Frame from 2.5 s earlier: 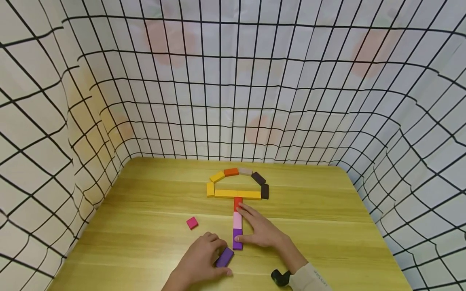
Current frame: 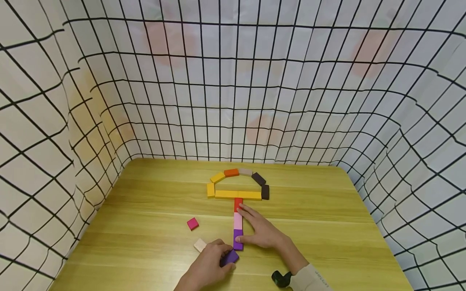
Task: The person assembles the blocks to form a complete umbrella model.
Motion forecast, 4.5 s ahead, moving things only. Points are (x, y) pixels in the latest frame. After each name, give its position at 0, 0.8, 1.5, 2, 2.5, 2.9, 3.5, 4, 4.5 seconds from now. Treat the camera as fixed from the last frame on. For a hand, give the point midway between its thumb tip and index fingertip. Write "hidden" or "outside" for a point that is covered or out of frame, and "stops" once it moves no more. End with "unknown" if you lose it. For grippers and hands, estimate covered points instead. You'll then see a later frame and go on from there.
cream rectangular block: (201, 246) (201, 246) (205, 250) (205, 249) (209, 254) stops
left hand: (238, 257) (239, 255) (218, 252) (214, 252) (219, 256) (222, 258) stops

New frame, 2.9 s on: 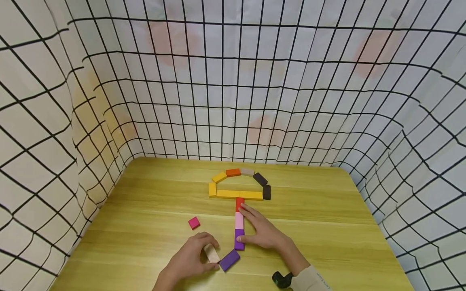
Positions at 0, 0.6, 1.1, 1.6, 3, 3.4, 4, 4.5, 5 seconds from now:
small magenta square block: (194, 222) (194, 222) (194, 222) (194, 222) (195, 223) (194, 223) (199, 222) (209, 230) (210, 233)
left hand: (223, 257) (225, 259) (225, 258) (225, 258) (201, 222) (200, 222) (204, 222) (213, 230) (214, 231)

